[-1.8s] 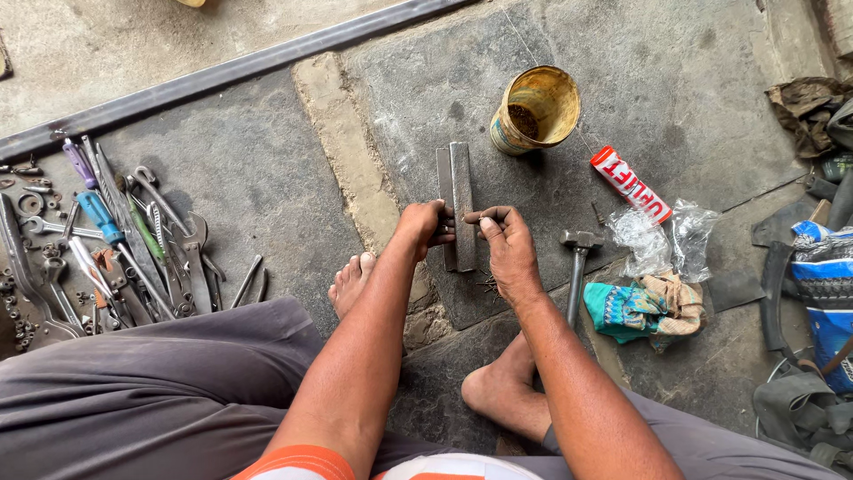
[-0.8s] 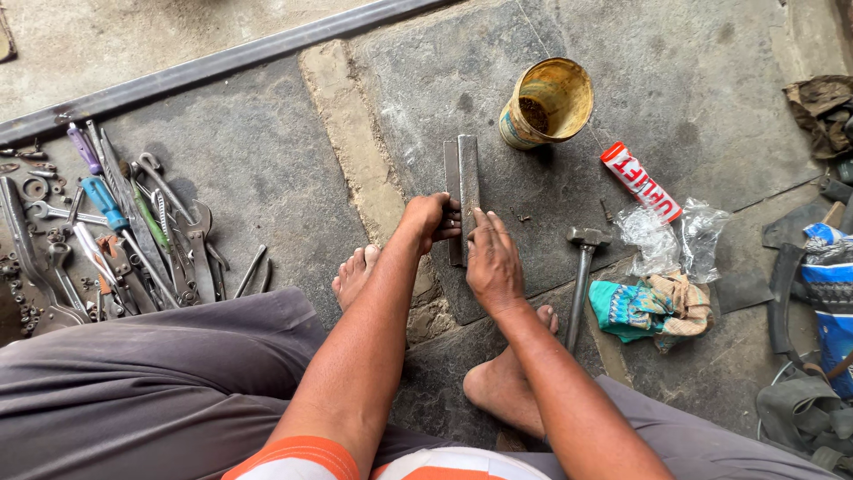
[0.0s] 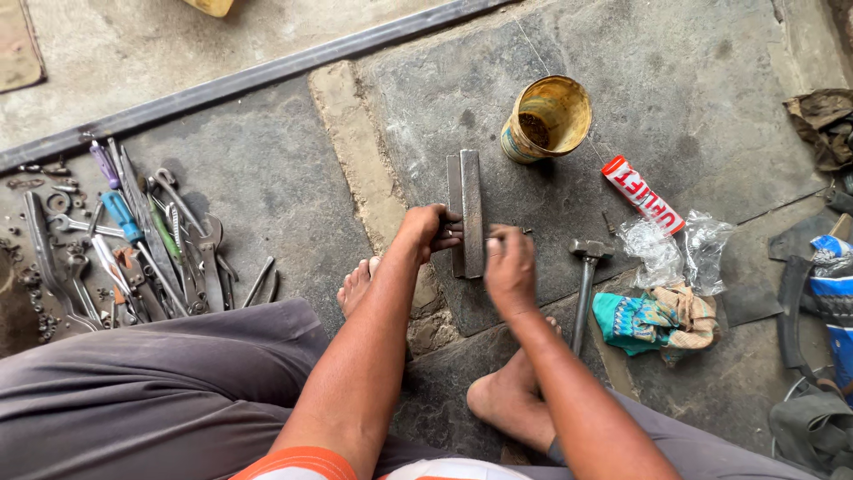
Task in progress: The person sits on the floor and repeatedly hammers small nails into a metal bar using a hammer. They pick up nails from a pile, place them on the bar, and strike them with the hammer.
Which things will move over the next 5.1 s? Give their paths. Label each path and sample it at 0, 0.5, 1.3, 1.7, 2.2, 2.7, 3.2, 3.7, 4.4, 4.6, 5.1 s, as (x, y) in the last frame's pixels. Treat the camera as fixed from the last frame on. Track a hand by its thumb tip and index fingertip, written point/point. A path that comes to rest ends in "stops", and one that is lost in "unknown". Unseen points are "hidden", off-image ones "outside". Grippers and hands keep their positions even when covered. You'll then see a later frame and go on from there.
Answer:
steel hammer: (588, 275) (588, 275) (588, 275) (588, 275) (588, 275) (588, 275) (605, 247) (553, 221) (498, 222) (520, 211) (495, 220)
left hand: (443, 207)/(457, 216) (483, 131)/(515, 144) (572, 123)/(590, 105) (564, 139)/(574, 120) (469, 173)/(466, 174) (463, 193)/(476, 199) (462, 181)/(476, 189) (465, 178)/(476, 191) (465, 181)/(475, 195) stops
right hand: (496, 242)/(497, 233) (496, 286)/(501, 283) (540, 224)/(542, 218) (528, 233)/(538, 224) (498, 206)/(506, 201) (504, 208)/(511, 197) (588, 256)/(619, 254) (544, 240)/(561, 237) (497, 241)/(514, 230) (509, 228)/(523, 228) (495, 237)/(515, 221)

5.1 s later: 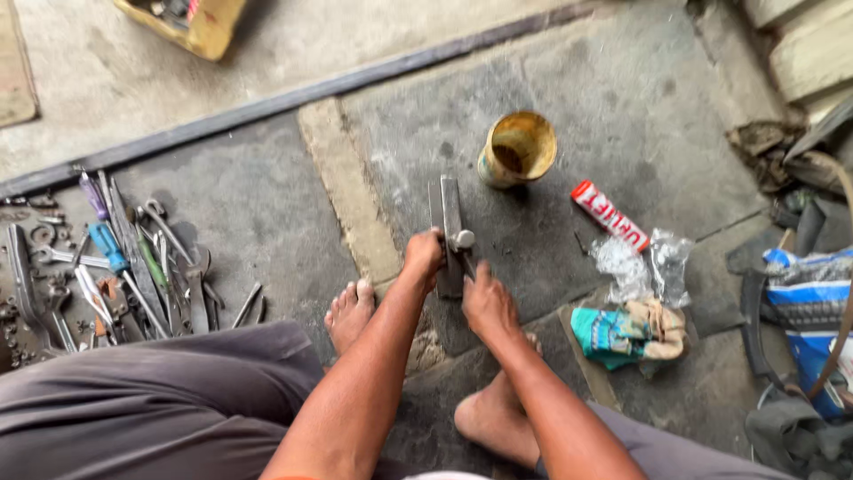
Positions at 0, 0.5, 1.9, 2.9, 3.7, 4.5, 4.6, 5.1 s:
steel hammer: (467, 260) (494, 239) (489, 241) (506, 251) (558, 281) (540, 266) stops
left hand: (440, 228)/(446, 236) (439, 232)/(444, 239) (440, 237)/(448, 230) (459, 243)/(443, 235) (453, 241)/(449, 237) (454, 246)/(449, 239) stops
right hand: (467, 276)/(485, 260) (483, 261)/(496, 249) (477, 260)/(488, 260) (492, 265)/(502, 270) (546, 300)/(561, 297) (531, 270)/(543, 263) (507, 261)/(513, 252) (465, 248)/(466, 238)

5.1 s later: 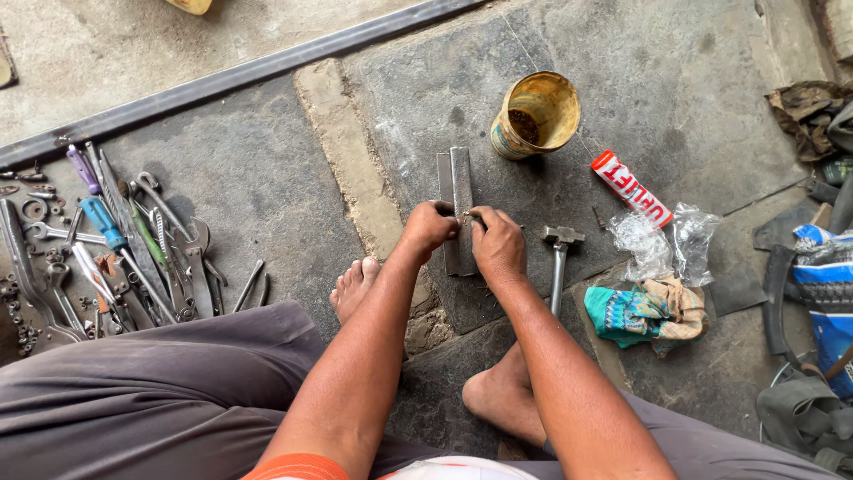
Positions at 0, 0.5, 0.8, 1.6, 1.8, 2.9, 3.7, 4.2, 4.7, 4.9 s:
left hand: (457, 223)/(455, 211) (457, 221)/(458, 213) (457, 222)/(458, 213) (453, 217)/(458, 214) (452, 217)/(458, 213) (439, 204)/(452, 215) (528, 80)/(536, 102) (553, 104)/(558, 92) (555, 120)/(554, 122) (554, 116)/(553, 119)
right hand: (473, 223)/(474, 212) (475, 217)/(478, 211) (471, 215)/(474, 212) (474, 219)/(474, 215) (473, 219)/(476, 216) (453, 247)/(461, 222) (536, 216)/(544, 218) (567, 164)/(565, 164) (568, 121)/(565, 116) (570, 115)/(565, 112)

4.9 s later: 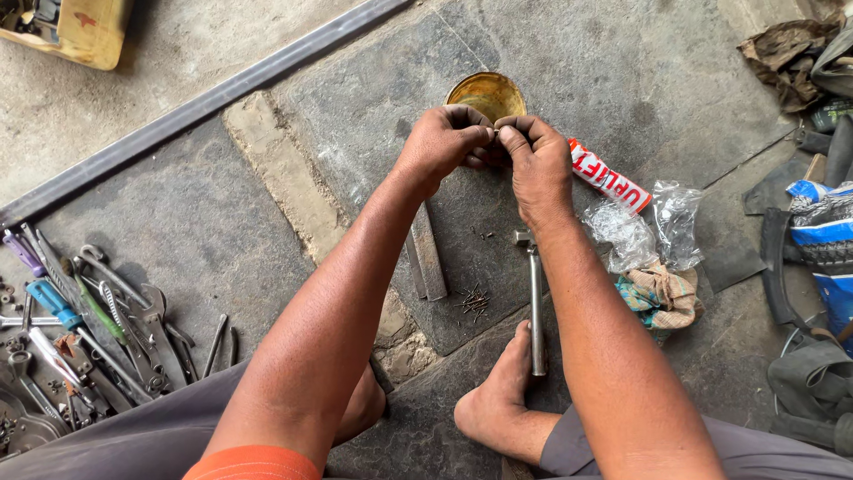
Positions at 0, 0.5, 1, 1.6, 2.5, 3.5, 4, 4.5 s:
steel hammer: (536, 283) (536, 283) (536, 283) (536, 283) (536, 283) (458, 320) (387, 309) (396, 314)
left hand: (487, 130)/(488, 132) (484, 130)/(481, 131) (477, 143)/(479, 147) (403, 191)/(400, 190) (395, 222)/(410, 228) stops
right hand: (502, 129)/(497, 125) (499, 116)/(495, 116) (493, 146)/(492, 142) (485, 238)/(488, 226) (417, 255)/(421, 244) (473, 289)/(488, 283) (436, 285)/(451, 260) (440, 279)/(459, 260)

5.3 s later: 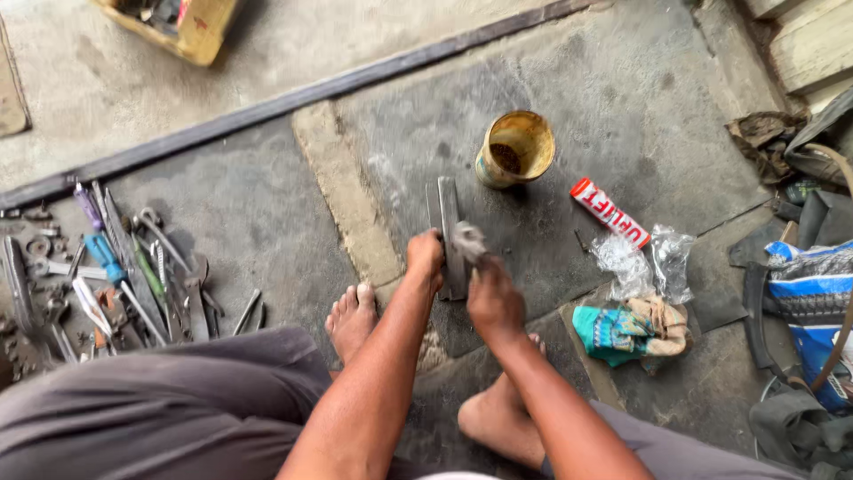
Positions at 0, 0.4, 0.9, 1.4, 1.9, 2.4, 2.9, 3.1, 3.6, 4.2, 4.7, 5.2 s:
steel hammer: (473, 249) (490, 239) (491, 260) (508, 250) (478, 244) (479, 247) (529, 257) (555, 283) (553, 292) stops
left hand: (436, 232)/(447, 237) (436, 233)/(445, 235) (445, 237)/(447, 234) (446, 235)/(445, 231) (439, 231)/(443, 230) (437, 232)/(444, 235) (453, 241)/(445, 235) (457, 245)/(449, 236) (454, 248)/(444, 240) (452, 239)/(451, 239) (463, 238)/(462, 247) (452, 237)/(447, 239)
right hand: (477, 272)/(488, 255) (484, 264)/(496, 256) (486, 272)/(496, 271) (501, 264)/(511, 261) (477, 269)/(490, 261) (480, 271)/(488, 261) (517, 269)/(521, 276) (544, 289)/(545, 300) (489, 264)/(491, 249) (462, 252)/(465, 245) (468, 249)/(470, 243) (498, 251)/(501, 243)

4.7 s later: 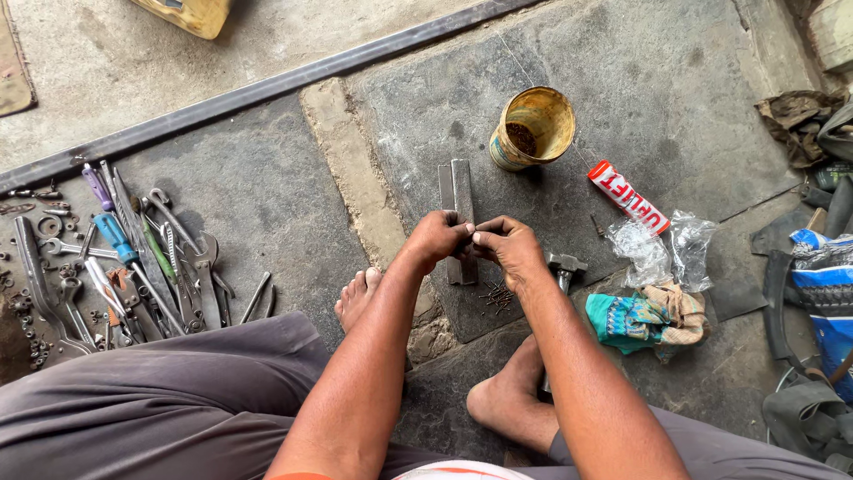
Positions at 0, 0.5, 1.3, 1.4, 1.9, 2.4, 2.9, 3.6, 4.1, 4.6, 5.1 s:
steel hammer: (564, 280) (564, 280) (550, 261) (528, 255) (475, 249) (497, 238) (512, 242) (517, 245) (472, 243) (575, 288) (580, 300)
left hand: (473, 225)/(471, 234) (461, 223)/(456, 225) (462, 224)/(458, 225) (449, 216)/(447, 219) (444, 222)/(447, 236) (448, 224)/(456, 222) (456, 228)/(452, 220) (456, 231)/(451, 225) (447, 237)/(450, 228) (456, 236)/(457, 231) (468, 226)/(465, 222)
right hand: (478, 236)/(480, 231) (508, 239)/(512, 231) (535, 267)/(541, 269) (515, 262)/(522, 266) (477, 260)/(496, 245) (490, 249)/(499, 240) (503, 248)/(506, 258) (509, 257)/(518, 254) (476, 261)/(491, 250) (562, 287)/(560, 294) (511, 244)/(518, 233)

